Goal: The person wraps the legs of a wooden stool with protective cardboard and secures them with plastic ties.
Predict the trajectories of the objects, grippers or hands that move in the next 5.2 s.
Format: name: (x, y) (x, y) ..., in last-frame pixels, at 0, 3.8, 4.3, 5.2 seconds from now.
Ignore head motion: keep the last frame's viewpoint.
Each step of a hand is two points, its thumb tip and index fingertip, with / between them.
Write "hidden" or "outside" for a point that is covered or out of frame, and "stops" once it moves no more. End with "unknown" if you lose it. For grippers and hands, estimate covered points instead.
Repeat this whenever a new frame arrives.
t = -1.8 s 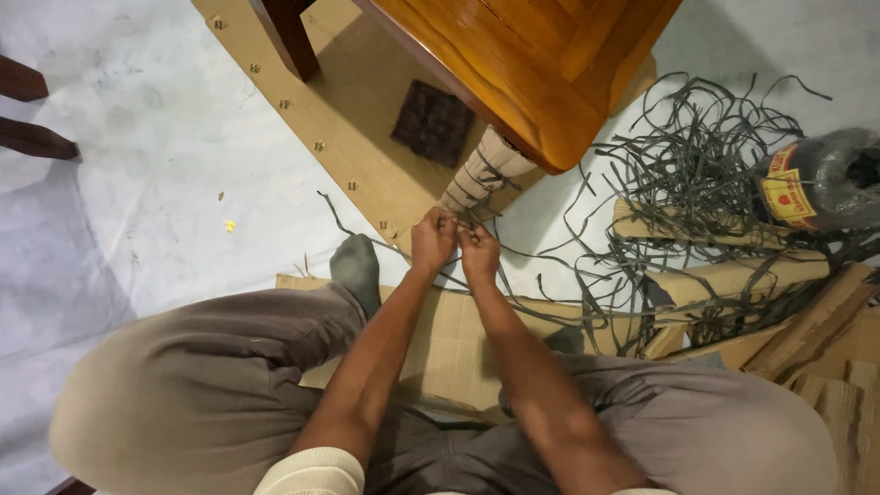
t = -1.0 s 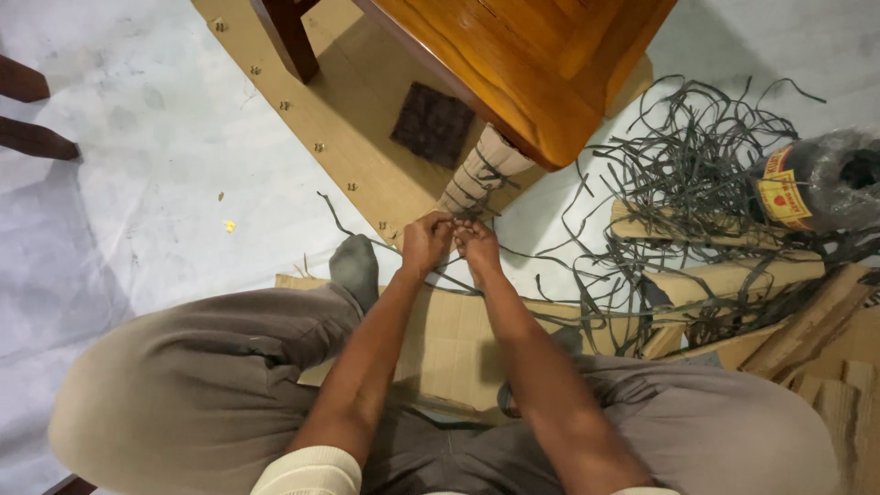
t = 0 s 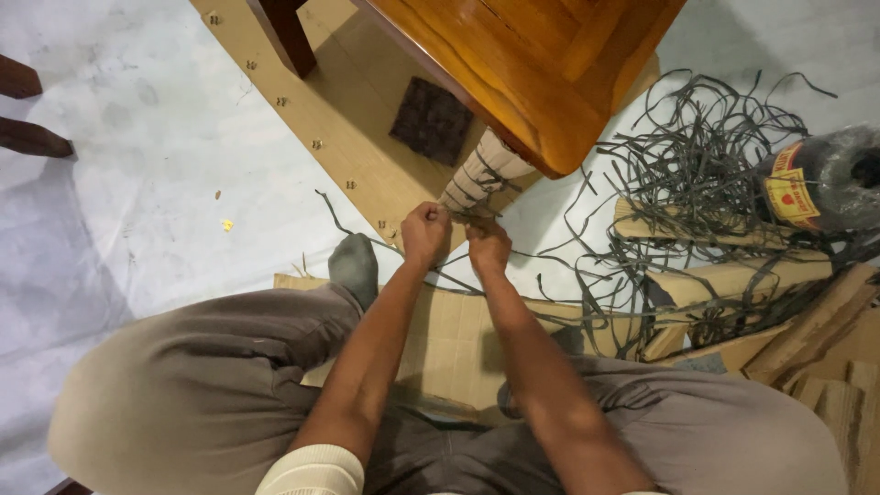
wooden stool: (509, 63) outside outside outside
right hand: (467, 225)/(473, 221) outside outside outside

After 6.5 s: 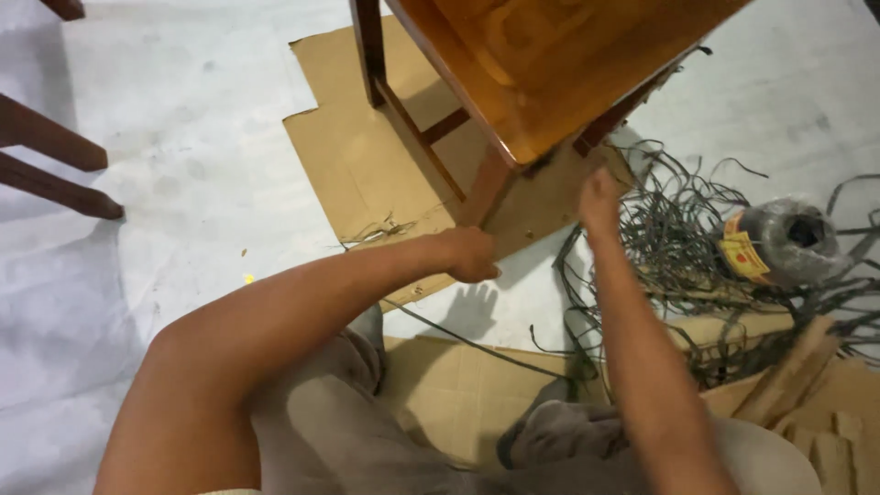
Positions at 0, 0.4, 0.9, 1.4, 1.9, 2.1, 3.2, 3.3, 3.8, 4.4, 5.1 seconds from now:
folded cardboard strip: (722, 330) (722, 330) (722, 330) (722, 330) (696, 303) (657, 301) (605, 177) (620, 191) (556, 247) (488, 258) (466, 212)
left hand: (497, 274)/(481, 265) (534, 235)/(522, 230) (586, 254)/(574, 247) (596, 264)/(586, 258) (592, 259)/(583, 254) (595, 264)/(583, 254) (486, 253)/(482, 248) (472, 263)/(468, 257) (468, 272)/(485, 243) (482, 254)/(487, 238) (458, 201)/(444, 181)
right hand: (590, 174)/(587, 174) (543, 252)/(541, 248) (616, 295)/(617, 297) (641, 319)/(650, 314) (646, 325)/(643, 319) (592, 305)/(590, 298) (558, 290)/(566, 268) (572, 289)/(581, 270) (591, 272)/(597, 260) (511, 251)/(516, 218) (508, 197)/(506, 182)

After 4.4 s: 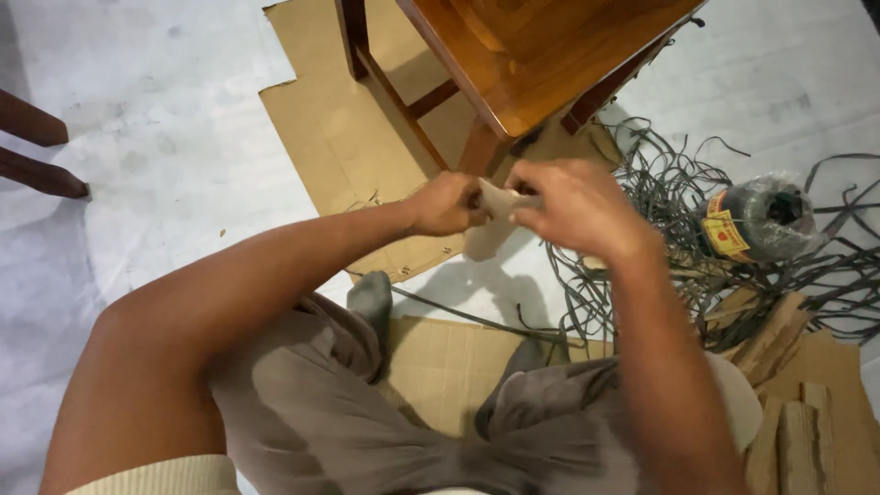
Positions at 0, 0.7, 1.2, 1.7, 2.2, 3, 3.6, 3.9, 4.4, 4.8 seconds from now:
folded cardboard strip: (492, 217) (469, 176) (467, 174) (470, 172) (475, 163) stops
black plastic tie: hidden hidden hidden hidden hidden hidden (600, 211) (586, 202) (564, 211) (555, 215)
left hand: (484, 221)/(488, 206) (460, 168)/(446, 149) (464, 175)/(445, 154) (471, 175)/(445, 145) (465, 242)/(451, 225) (514, 241)/(513, 227) (516, 237)/(515, 225) (523, 233)/(521, 222) (539, 207)/(531, 208) (535, 214)/(529, 215)
right hand: (514, 211)/(519, 180) (510, 163)/(508, 150) (500, 173)/(499, 156) (487, 175)/(499, 164) (511, 208)/(519, 199) (592, 214)/(604, 212) (605, 203)/(602, 205) (595, 196)/(587, 192) (594, 213)/(585, 210) (564, 209)/(552, 184)

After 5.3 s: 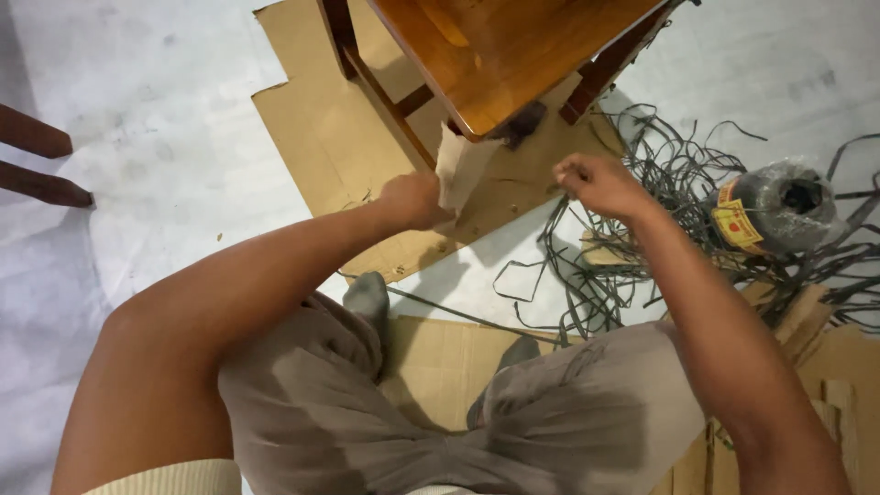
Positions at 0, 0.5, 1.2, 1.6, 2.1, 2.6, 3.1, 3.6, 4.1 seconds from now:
folded cardboard strip: (463, 170) (457, 174) (457, 177) (453, 176) (448, 182) (446, 182) (451, 185) stops
black plastic tie: (529, 179) (519, 171) (516, 182) (503, 190) (474, 179) (458, 167) (448, 171) (457, 196) (468, 201)
left hand: (454, 216)/(433, 196) (468, 187)/(439, 153) (469, 184)/(447, 147) (469, 186)/(451, 144) (460, 188)/(453, 157) (428, 150)/(433, 132) (427, 149)/(426, 152) (444, 165)/(439, 170) (451, 167)/(441, 175)
right hand: (552, 183)/(554, 182) (489, 169)/(497, 155) (515, 163)/(504, 142) (500, 169)/(478, 152) (446, 172)/(454, 140) (450, 169)/(466, 145) (454, 168)/(465, 153) (459, 178)/(474, 145) (502, 182)/(502, 166)

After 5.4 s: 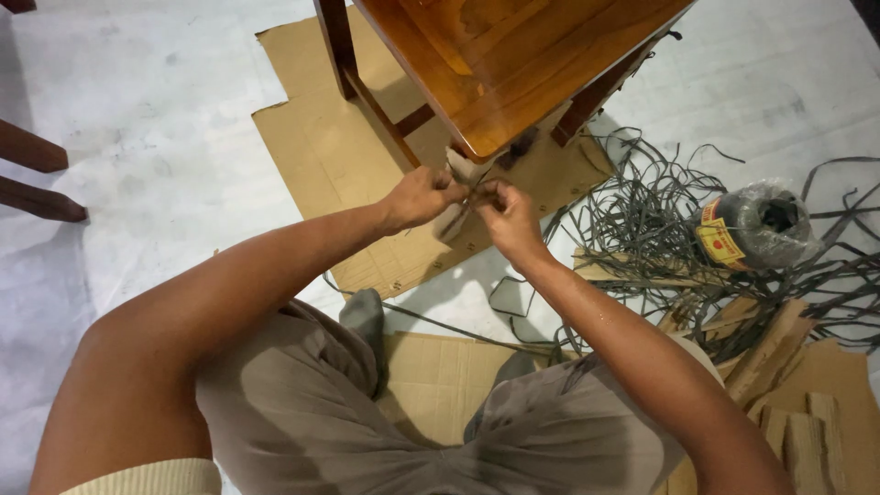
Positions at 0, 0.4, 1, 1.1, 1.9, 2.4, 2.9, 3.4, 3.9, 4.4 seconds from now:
left hand: (465, 190)/(453, 204) (464, 193)/(456, 205) (467, 197)/(454, 211) (466, 199)/(458, 211) (453, 206)/(447, 213) (442, 207)/(437, 200) (447, 206)/(445, 196) (447, 203)/(450, 194) (448, 202)/(447, 194) (458, 216)/(445, 197)
right hand: (475, 202)/(472, 198) (479, 197)/(473, 192) (476, 201)/(472, 196) (476, 200)/(471, 195) (476, 201)/(476, 196) (472, 201)/(466, 188) (464, 209)/(461, 196) (476, 205)/(476, 195) (468, 212)/(464, 199) (457, 213)/(455, 209)

